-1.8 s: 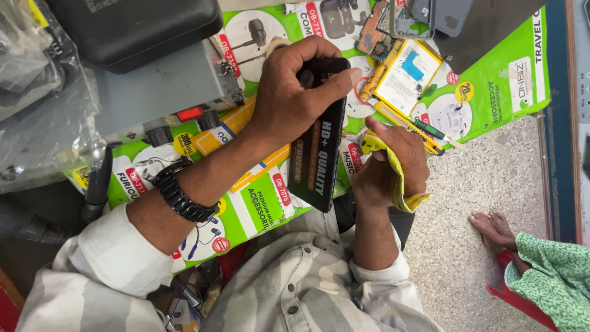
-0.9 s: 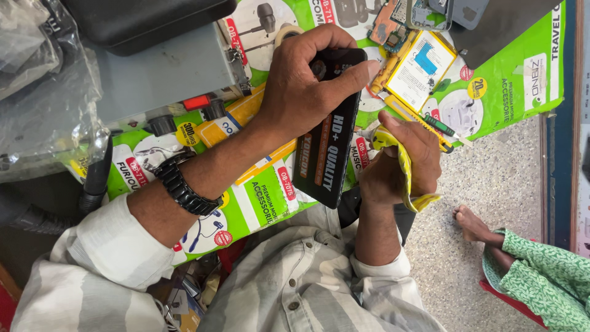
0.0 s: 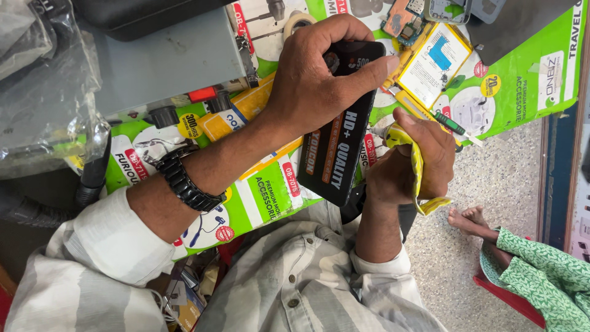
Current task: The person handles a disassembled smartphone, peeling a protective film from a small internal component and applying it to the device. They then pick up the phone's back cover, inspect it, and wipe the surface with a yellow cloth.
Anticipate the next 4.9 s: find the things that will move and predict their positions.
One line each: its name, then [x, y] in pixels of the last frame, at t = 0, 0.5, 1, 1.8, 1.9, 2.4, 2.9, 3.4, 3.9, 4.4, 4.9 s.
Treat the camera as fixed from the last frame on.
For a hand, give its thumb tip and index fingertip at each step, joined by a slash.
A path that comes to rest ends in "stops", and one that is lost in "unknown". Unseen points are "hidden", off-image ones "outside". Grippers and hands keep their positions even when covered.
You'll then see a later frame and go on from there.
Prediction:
black phone display with printed film: [340, 124] [341, 123] [342, 121] [344, 123] [344, 124] [343, 125] [344, 126] [346, 128] [346, 128] [345, 131] [346, 142]
crumpled yellow glue tube: [416, 163] [415, 166] [416, 168] [417, 170] [416, 170] [418, 169] [421, 165] [424, 166] [421, 169] [474, 170] [467, 225]
left hand: [390, 67]/[370, 59] [391, 66]/[371, 58] [393, 65]/[370, 59] [394, 69]/[373, 60] [395, 69]/[373, 60] [392, 73]/[373, 59] [393, 73]/[376, 57] [397, 76]/[377, 59] [396, 74]/[376, 59] [395, 76]/[374, 70] [404, 83]/[393, 80]
right hand: [401, 127]/[408, 117] [400, 129]/[407, 121] [399, 141]/[407, 125] [402, 137]/[408, 128] [400, 139]/[409, 128] [403, 135]/[409, 125] [405, 133]/[416, 123] [415, 148]/[419, 124] [407, 137]/[416, 126] [467, 159]/[464, 143] [445, 215]/[435, 179]

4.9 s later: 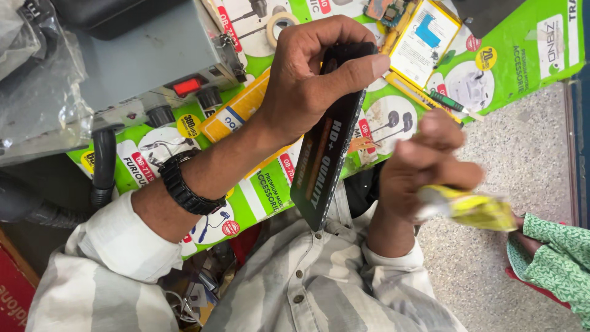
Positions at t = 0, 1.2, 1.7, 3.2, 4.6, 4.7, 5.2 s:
black phone display with printed film: [332, 134] [334, 102] [383, 101] [405, 136] [396, 156] [393, 160] [402, 164]
crumpled yellow glue tube: [466, 207] [508, 107] [411, 38] stops
left hand: [380, 68]/[372, 67] [376, 42]/[349, 33] [344, 66]/[317, 55] [422, 131]/[408, 82] [420, 162]/[431, 133] stops
right hand: [442, 198]/[432, 162] [492, 101]/[488, 81] [422, 99]/[416, 81] [407, 144]/[432, 127] [418, 160]/[420, 146] [418, 165]/[418, 153] [437, 169]/[426, 165]

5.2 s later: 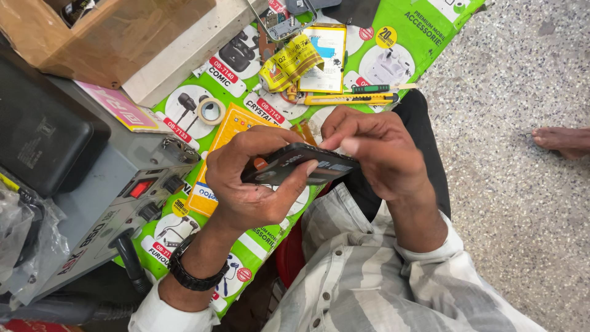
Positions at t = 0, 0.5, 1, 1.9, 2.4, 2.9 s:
black phone display with printed film: [300, 166] [303, 175] [305, 173] [293, 148] [278, 132] [287, 127]
left hand: [312, 160]/[284, 142] [325, 171]/[301, 153] [307, 160]/[285, 134] [285, 126]/[257, 111] [252, 113]/[224, 106] [259, 128]/[221, 124]
right hand: [349, 151]/[336, 153] [338, 153]/[340, 163] [340, 150]/[338, 134] [387, 69]/[411, 55] [370, 104]/[346, 104] [384, 109]/[355, 108]

